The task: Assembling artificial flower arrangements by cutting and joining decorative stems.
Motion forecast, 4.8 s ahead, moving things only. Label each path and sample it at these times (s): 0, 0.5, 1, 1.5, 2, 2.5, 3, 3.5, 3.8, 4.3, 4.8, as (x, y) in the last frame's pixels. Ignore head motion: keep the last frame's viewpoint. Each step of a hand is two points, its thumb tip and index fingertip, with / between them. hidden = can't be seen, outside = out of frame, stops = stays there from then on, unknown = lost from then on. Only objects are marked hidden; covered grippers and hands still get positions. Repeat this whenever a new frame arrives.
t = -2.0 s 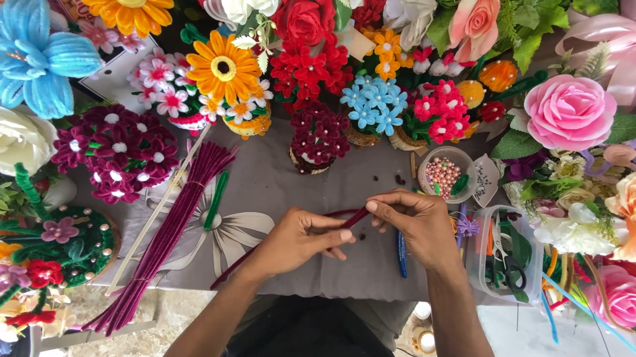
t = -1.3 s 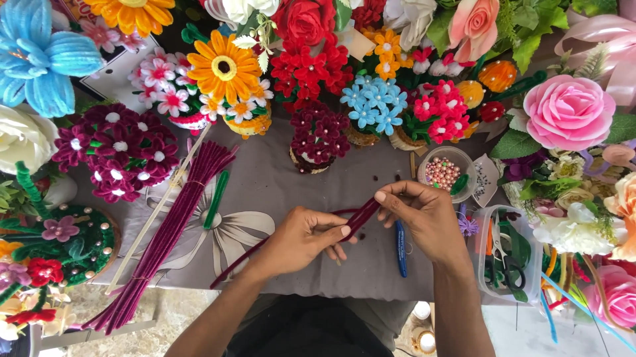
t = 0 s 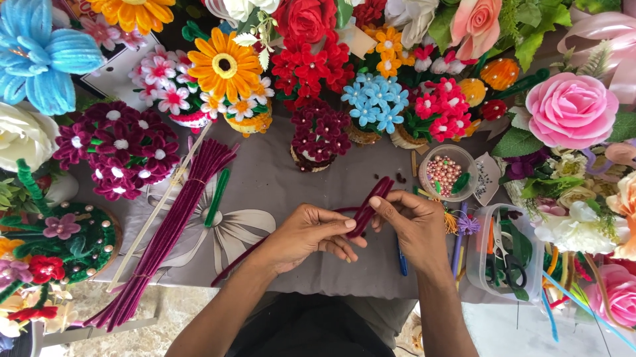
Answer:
short maroon pipe cleaner: (370, 206) (372, 204) (374, 200) (374, 200) (375, 200) (375, 200) (370, 210) (361, 223) (358, 224) (354, 238) (351, 237)
left hand: (356, 226)/(364, 229) (359, 227)/(364, 224) (355, 222)/(357, 206) (363, 227)/(359, 204) (360, 221)/(356, 207) (359, 218)/(358, 212) (349, 212)/(352, 205) (353, 217)/(353, 213) (344, 214)/(351, 206) (342, 219)/(349, 215) (340, 216)/(346, 210)
right hand: (372, 200)/(371, 208) (373, 200)/(375, 207) (375, 198)/(376, 206) (380, 195)/(379, 203) (380, 195)/(379, 202) (380, 195)/(378, 205) (374, 215)/(369, 216) (359, 234)/(353, 237) (360, 237)/(355, 234) (352, 242)/(344, 253) (348, 238)/(343, 249)

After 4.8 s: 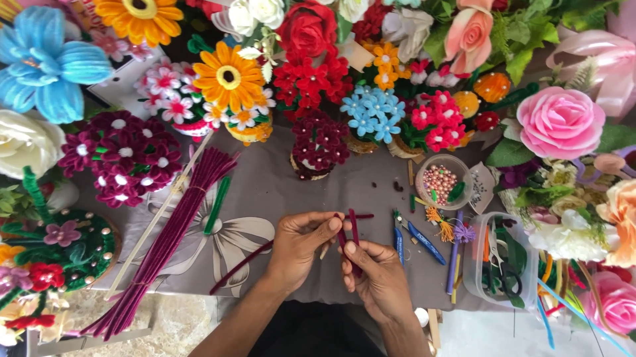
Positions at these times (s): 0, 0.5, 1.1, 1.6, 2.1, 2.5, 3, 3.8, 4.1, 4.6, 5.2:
blue-handled wire cutters: (408, 236) (408, 236) (419, 225) (397, 223) (396, 225) (393, 226) (390, 229) (390, 229) (391, 231) (395, 236) (405, 218)
short maroon pipe cleaner: (350, 243) (334, 239) (356, 221) (367, 211) (366, 211) (365, 213) (354, 219) (350, 224) (349, 225) (351, 228) (355, 221)
left hand: (339, 223)/(345, 216) (337, 213)/(344, 211) (361, 211)/(368, 213) (369, 202)/(375, 202) (367, 201)/(373, 199) (369, 205)/(375, 199) (361, 201)/(369, 201) (360, 207)/(365, 203) (361, 209)/(366, 204) (364, 211)/(369, 206) (359, 193)/(368, 193)
right hand: (346, 244)/(342, 256) (386, 256)/(431, 229) (421, 250)/(409, 224) (408, 236)/(377, 229) (409, 234)/(379, 230) (407, 235)/(379, 231) (403, 233)/(377, 238) (399, 232)/(369, 241) (398, 232)/(363, 243) (397, 233)/(370, 257) (370, 235)/(373, 223)

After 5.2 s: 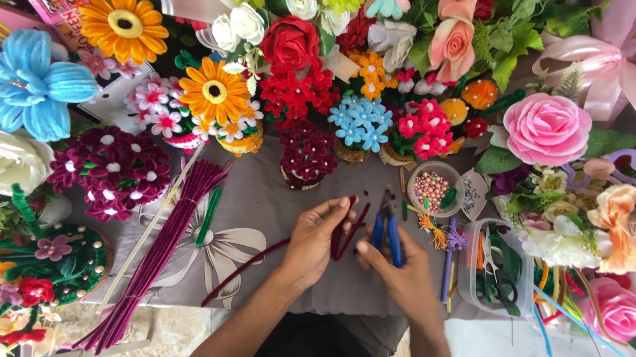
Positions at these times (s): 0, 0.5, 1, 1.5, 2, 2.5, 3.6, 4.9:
blue-handled wire cutters: (387, 230) (394, 233) (413, 225) (397, 225) (364, 237) (364, 214) (345, 230) (336, 237)
short maroon pipe cleaner: (345, 231) (361, 240) (375, 234) (358, 218) (354, 246) (338, 215) (340, 211) (327, 229)
left hand: (348, 203)/(357, 202) (345, 194)/(350, 194) (383, 236)/(384, 222) (364, 223)/(365, 221) (354, 242)/(359, 249) (337, 213)/(347, 212) (338, 214)/(349, 205) (339, 216)/(348, 213)
right hand: (360, 245)/(364, 233) (365, 249)/(372, 238) (383, 243)/(387, 226) (372, 241)/(381, 222) (361, 253)/(361, 237) (381, 239)/(368, 223) (369, 240)/(343, 246) (362, 247)/(340, 254)

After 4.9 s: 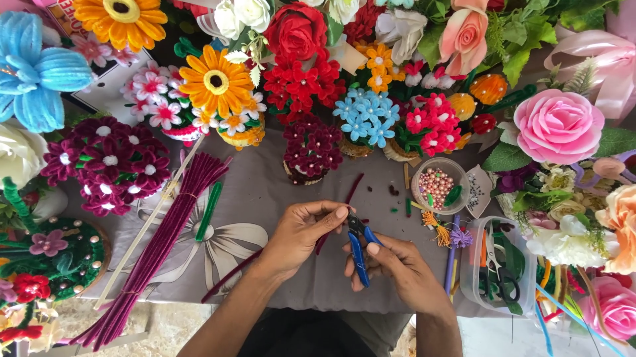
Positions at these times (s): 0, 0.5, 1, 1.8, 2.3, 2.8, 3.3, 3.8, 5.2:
blue-handled wire cutters: (361, 244) (361, 247) (367, 246) (400, 251) (410, 231) (416, 241) stops
long maroon pipe cleaner: (255, 255) (255, 255) (255, 255) (255, 255) (255, 255) (297, 235) (267, 248) (257, 258) (242, 269)
short maroon pipe cleaner: (332, 226) (332, 225) (333, 228) (332, 212) (347, 199) (329, 205) stops
short maroon pipe cleaner piece: hidden hidden hidden hidden hidden (323, 207) (326, 199) (356, 182) (364, 178)
left hand: (345, 213)/(354, 210) (344, 214)/(353, 210) (347, 216)/(355, 213) (351, 206)/(353, 202) (347, 219)/(351, 201) (296, 242)/(298, 236) (282, 254)/(285, 249) (275, 268)/(281, 258) (262, 277)/(272, 265)
right hand: (369, 245)/(345, 252) (368, 245)/(346, 255) (371, 246)/(350, 260) (391, 248)/(380, 271) (391, 239)/(425, 217) (379, 239)/(407, 214) (347, 203)/(346, 194) (374, 194)/(371, 187) (340, 206)/(337, 201)

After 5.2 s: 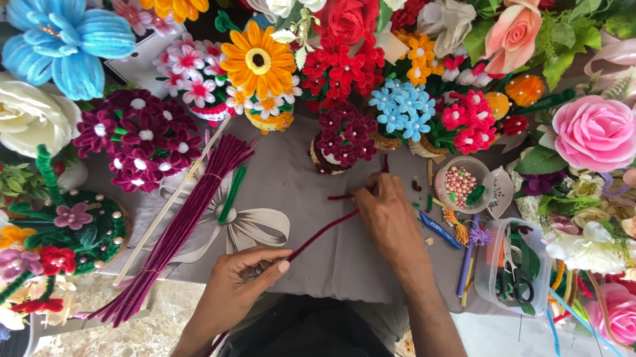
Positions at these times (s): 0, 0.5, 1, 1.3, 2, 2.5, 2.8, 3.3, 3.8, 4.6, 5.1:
long maroon pipe cleaner: (288, 259) (327, 253) (353, 265) (353, 267) (353, 262) (346, 263) (344, 266) (352, 264) (347, 258) (370, 230) (349, 259)
short maroon pipe cleaner: (352, 195) (386, 210) (392, 209) (389, 206) (394, 200) (386, 204) (387, 206) (384, 211) (385, 210) (392, 196) (396, 201)
left hand: (287, 266)/(296, 254) (325, 259)/(333, 246) (357, 264)/(362, 255) (371, 239)/(378, 239) (376, 231)/(377, 238) (369, 232)/(366, 241) (371, 236)/(371, 245) (382, 211)/(384, 204) (389, 199)/(388, 190) (393, 198)/(392, 194) (399, 208)/(403, 204)
right hand: (364, 199)/(361, 194) (380, 218)/(381, 215) (384, 212)/(386, 218) (387, 209)/(388, 217) (390, 203)/(391, 206) (383, 206)/(381, 213) (383, 208)/(383, 215) (378, 214)/(374, 218) (377, 216)/(375, 216) (373, 218)/(373, 218) (399, 201)/(396, 193)

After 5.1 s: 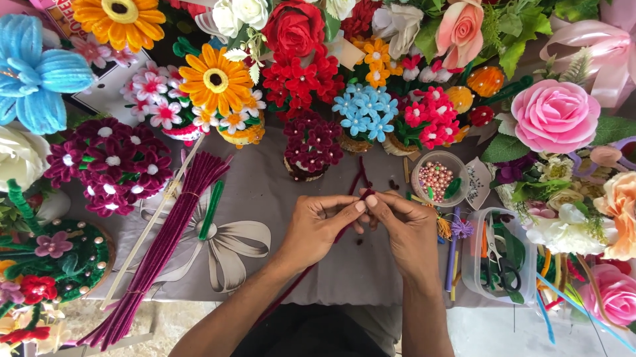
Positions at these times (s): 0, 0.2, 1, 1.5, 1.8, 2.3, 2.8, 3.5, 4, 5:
blue-handled wire cutters: (416, 230) (416, 230) (416, 230) (416, 230) (416, 230) (416, 230) (416, 230) (416, 230) (416, 230) (372, 233)
long maroon pipe cleaner: (318, 261) (318, 258) (324, 249) (322, 255) (323, 254) (322, 253) (321, 253) (312, 250) (318, 249) (338, 211)
short maroon pipe cleaner: (364, 200) (363, 200) (356, 210) (361, 203) (361, 199) (359, 198) (358, 197) (360, 219) stops
left hand: (365, 206)/(370, 202) (365, 206)/(371, 201) (357, 211)/(362, 206) (343, 226)/(352, 224) (344, 226)/(353, 223) (343, 226)/(349, 224) (344, 225)/(349, 226) (327, 232)/(330, 238) (334, 230)/(339, 235) (342, 211)/(343, 215)
right hand: (369, 200)/(366, 192) (366, 199)/(364, 192) (374, 186)/(371, 189) (382, 172)/(382, 169) (380, 168)/(380, 167) (377, 167)/(377, 167) (376, 166)/(377, 166) (389, 241)/(421, 209) (395, 255)/(428, 218) (387, 257)/(379, 227)

